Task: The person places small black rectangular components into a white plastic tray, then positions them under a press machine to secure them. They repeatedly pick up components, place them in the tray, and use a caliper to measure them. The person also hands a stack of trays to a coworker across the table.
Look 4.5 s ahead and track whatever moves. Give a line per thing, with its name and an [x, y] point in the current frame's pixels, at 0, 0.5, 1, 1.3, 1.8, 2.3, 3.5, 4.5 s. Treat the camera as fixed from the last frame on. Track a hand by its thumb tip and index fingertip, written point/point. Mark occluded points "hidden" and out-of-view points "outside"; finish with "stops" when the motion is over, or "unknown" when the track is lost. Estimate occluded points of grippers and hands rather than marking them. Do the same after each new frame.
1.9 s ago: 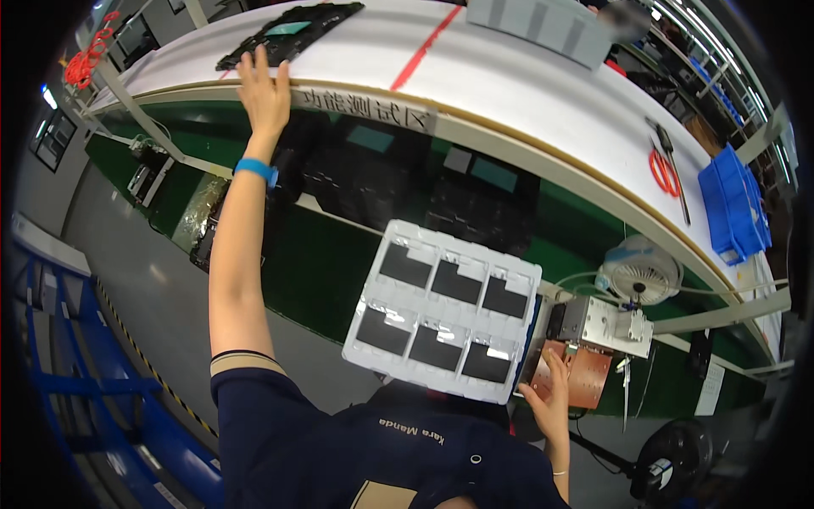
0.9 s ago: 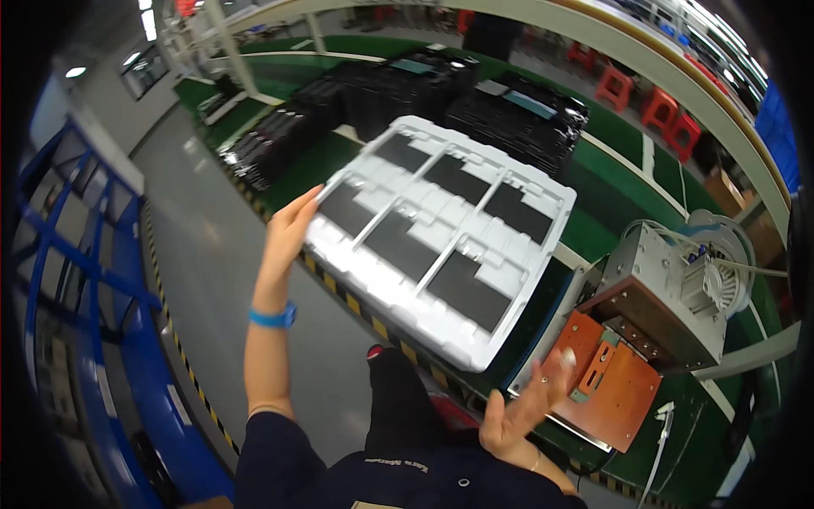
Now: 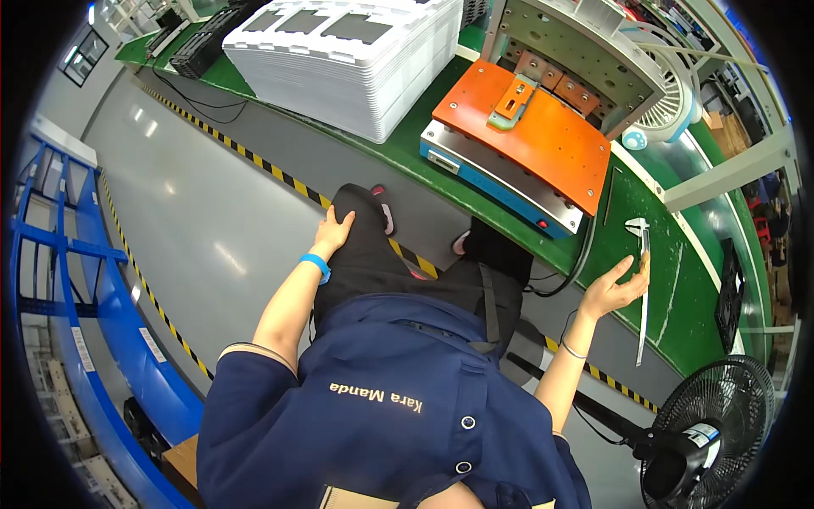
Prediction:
black notched rectangular component: outside outside outside outside outside outside outside [534, 149]
left hand: [355, 213]/[329, 202] [367, 208]/[342, 194] [360, 214]/[338, 201] [405, 214]/[383, 190] [443, 226]/[450, 211] [390, 248]/[399, 233] outside [457, 186]/[520, 153]
right hand: [631, 256]/[646, 252] [632, 257]/[646, 256] [627, 253]/[641, 253] [616, 256]/[630, 254] [612, 267]/[626, 262] [628, 264]/[641, 260] outside [545, 151]/[542, 124]

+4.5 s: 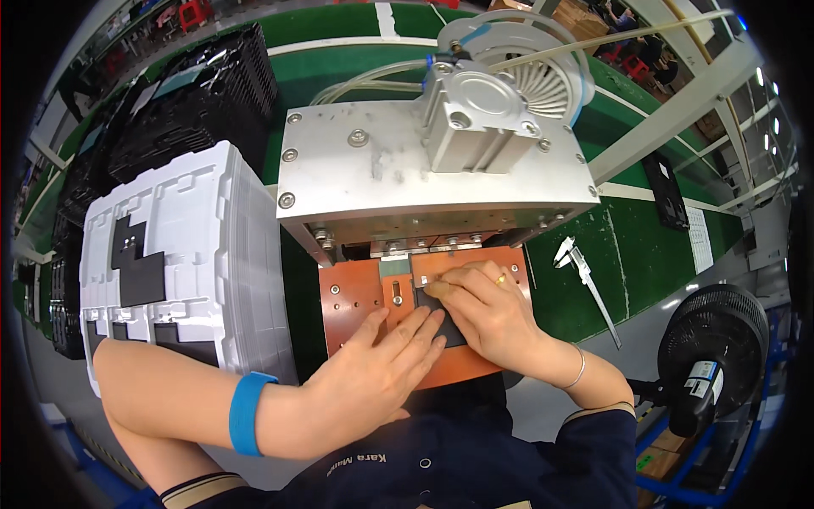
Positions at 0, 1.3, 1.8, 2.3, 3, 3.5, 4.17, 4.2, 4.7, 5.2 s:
black notched rectangular component: [441, 316] [441, 292] [444, 294] [449, 290] [157, 195] [116, 243] [106, 248] [105, 248] [96, 253] [96, 253]
black notched rectangular component: [141, 276] [141, 276] [141, 276] [141, 276] [141, 276] [144, 266] [466, 299] [484, 299] [442, 318] [440, 323]
left hand: [400, 411]/[433, 341] [407, 399]/[428, 316] [405, 403]/[429, 321] [414, 389]/[438, 322] [123, 215]/[130, 178] [116, 252]/[103, 230] [140, 304]/[115, 240] [175, 327]/[152, 262] [398, 415]/[430, 348] [406, 429]/[430, 356]
right hand: [453, 307]/[435, 285] [456, 322]/[459, 290] [456, 326]/[459, 295] [459, 323]/[461, 292] [321, 376]/[313, 293] [166, 286]/[155, 250] [489, 314]/[483, 275] [495, 313]/[489, 278] [453, 309]/[442, 291] [451, 316]/[433, 292]

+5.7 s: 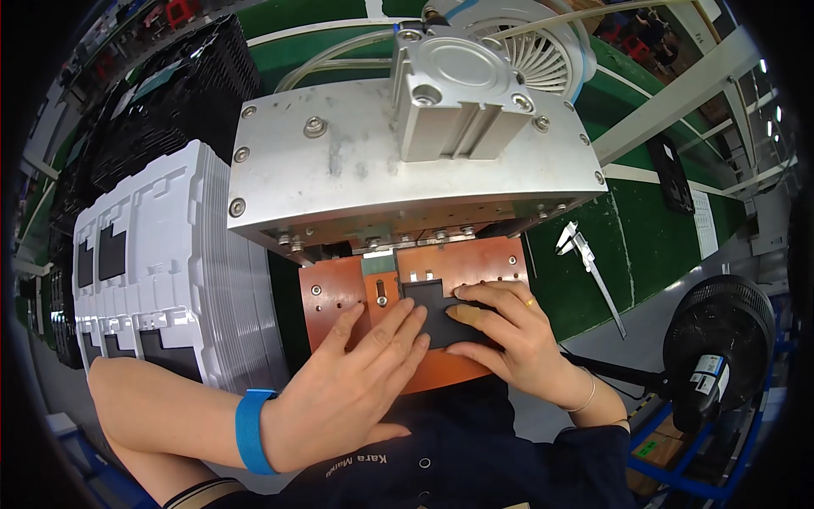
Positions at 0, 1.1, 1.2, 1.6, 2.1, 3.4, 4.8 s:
black notched rectangular component: [443, 316] [440, 295] [441, 297] [439, 295] [449, 287] [158, 232] [158, 232]
black notched rectangular component: [111, 253] [111, 253] [111, 253] [111, 253] [111, 253] [129, 231] [442, 312]
black notched rectangular component: [118, 347] [118, 347] [118, 347] [118, 347] [118, 347] [145, 360] [151, 289]
left hand: [405, 429]/[415, 341] [408, 414]/[413, 322] [406, 413]/[413, 323] [402, 410]/[412, 323] [416, 391]/[426, 323] [153, 332]/[142, 330] [399, 400]/[407, 349]
right hand: [455, 350]/[457, 310] [453, 329]/[455, 294] [454, 328]/[456, 295] [452, 328]/[455, 296] [458, 318]/[463, 287] [137, 249]/[131, 220] [437, 297]/[434, 278]

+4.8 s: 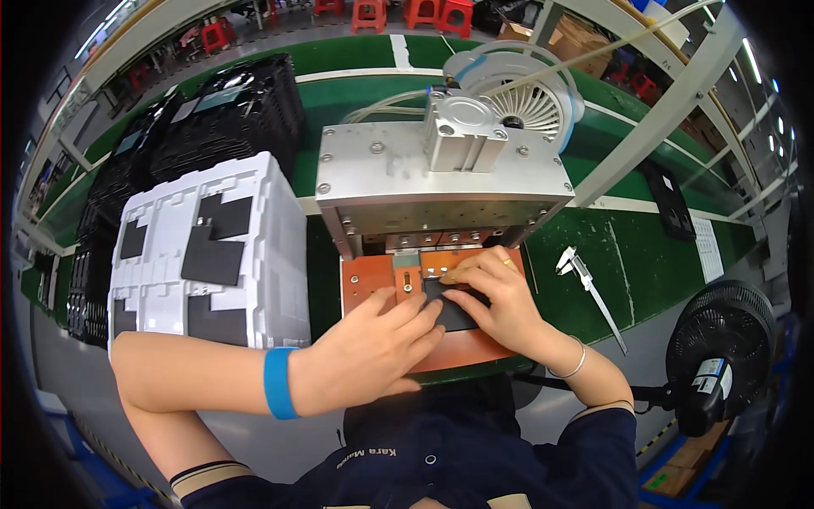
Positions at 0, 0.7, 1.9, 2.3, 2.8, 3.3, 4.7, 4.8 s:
black notched rectangular component: [454, 305] [447, 308] [450, 285] [453, 280] [473, 287] [465, 330] [179, 228] [181, 224]
left hand: [414, 383]/[424, 335] [407, 405]/[434, 336] unknown
right hand: [450, 298]/[448, 280] [449, 299]/[435, 280] [461, 321]/[465, 293] [464, 314]/[468, 289] [479, 298]/[492, 267] [477, 330]/[488, 308] [234, 285]/[223, 253] [241, 283]/[227, 249]

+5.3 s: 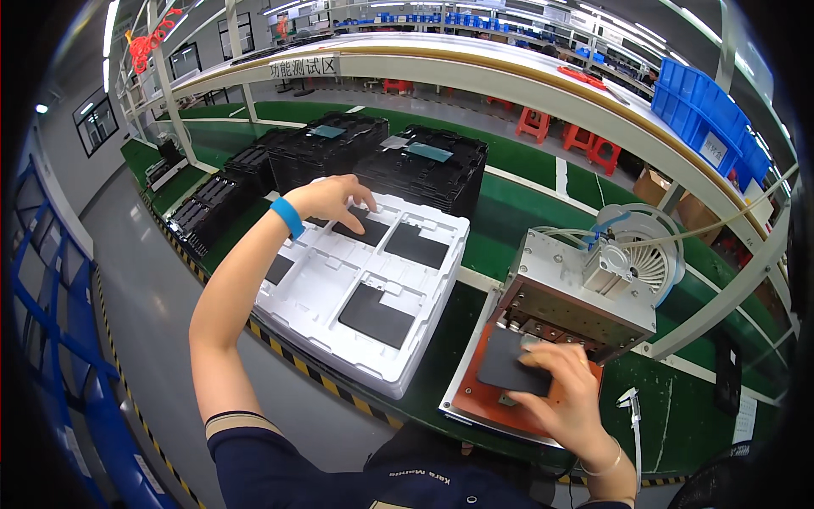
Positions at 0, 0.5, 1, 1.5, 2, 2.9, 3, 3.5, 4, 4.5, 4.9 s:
black notched rectangular component: [362, 228] [357, 228] [333, 208] [302, 244] [260, 274] [267, 268] [268, 269] [270, 271] [270, 276] [270, 278] [288, 262]
black notched rectangular component: [513, 363] [563, 398] [559, 392] hidden hidden hidden hidden hidden hidden hidden hidden
left hand: [358, 234]/[369, 213] [375, 232]/[368, 221] [334, 207]/[337, 191] [298, 246]/[297, 228] [259, 276]/[258, 256] [265, 271]/[261, 250] [266, 271]/[263, 251] [268, 274]/[265, 254] [266, 282]/[266, 262] [266, 281]/[264, 261] [284, 261]/[285, 241]
right hand: [514, 395]/[528, 364] [553, 424]/[570, 403] [553, 420]/[574, 390] [403, 235]/[398, 227] [389, 220]/[384, 213] [406, 210]/[401, 194] [399, 212]/[399, 197] [386, 211]/[380, 206] [393, 215]/[394, 202] [387, 211]/[388, 198] [403, 229]/[424, 214]

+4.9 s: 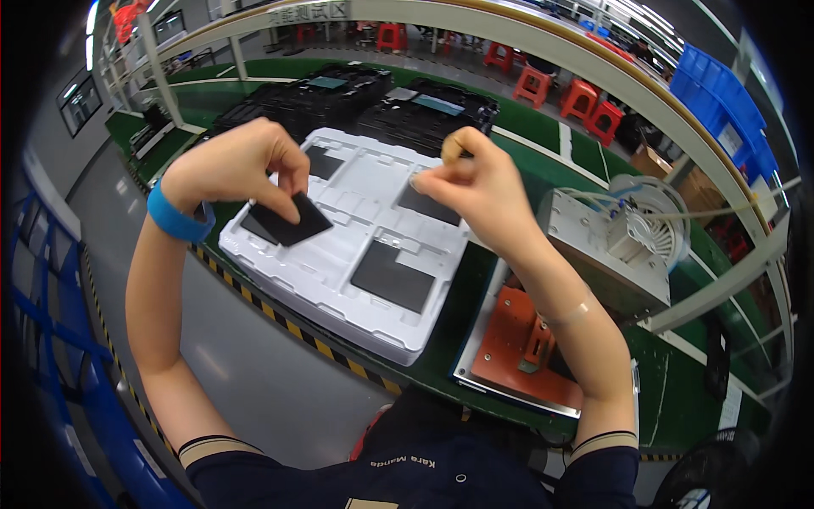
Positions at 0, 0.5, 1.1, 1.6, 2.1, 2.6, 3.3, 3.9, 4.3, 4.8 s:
black notched rectangular component: [293, 219] [350, 174] [369, 179] [377, 177] stops
black notched rectangular component: hidden [576, 359] [576, 359] [576, 359] [571, 357] [565, 351] [561, 351] [570, 332] [567, 333] [567, 340]
left hand: [288, 218]/[289, 194] [346, 170]/[359, 154] [325, 193]/[349, 168] [355, 214]/[367, 176] [359, 221]/[367, 186] [492, 409]/[543, 367] [488, 418]/[534, 368] [513, 407]/[545, 352] [512, 411]/[542, 357] [510, 412]/[545, 361]
right hand: [427, 182]/[449, 166] [609, 337]/[615, 339] [599, 334]/[602, 331] [591, 350]/[603, 338] [564, 388]/[577, 363] [557, 352]/[561, 337] [556, 354]/[559, 333] [560, 368]/[570, 347] [557, 374]/[568, 352] [558, 375]/[568, 354]

